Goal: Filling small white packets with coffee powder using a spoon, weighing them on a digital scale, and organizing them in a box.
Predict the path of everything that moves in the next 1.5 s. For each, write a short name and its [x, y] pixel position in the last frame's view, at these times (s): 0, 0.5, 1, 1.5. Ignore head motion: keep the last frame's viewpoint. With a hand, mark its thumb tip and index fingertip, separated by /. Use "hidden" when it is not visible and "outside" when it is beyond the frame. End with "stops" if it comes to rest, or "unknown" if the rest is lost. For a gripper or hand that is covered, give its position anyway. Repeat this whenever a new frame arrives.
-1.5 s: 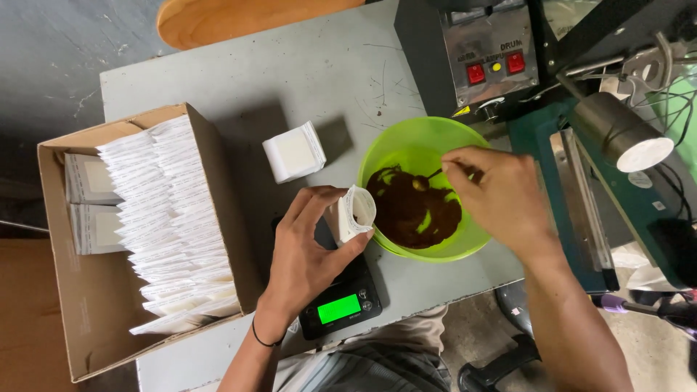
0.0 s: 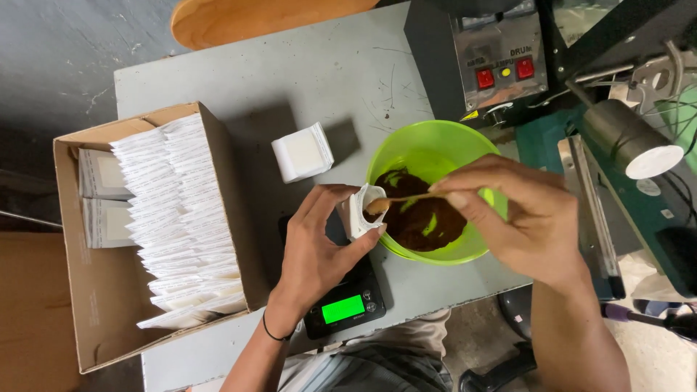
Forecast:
small long-handled spoon: [412, 198] [424, 185] [433, 175] [441, 173]
left hand: [382, 226]/[361, 191] [370, 233]/[352, 197] [369, 234]/[351, 198] [375, 232]/[354, 204]
right hand: [450, 197]/[445, 183] [421, 192]/[411, 189] [448, 166]/[440, 160] [481, 145]/[474, 140]

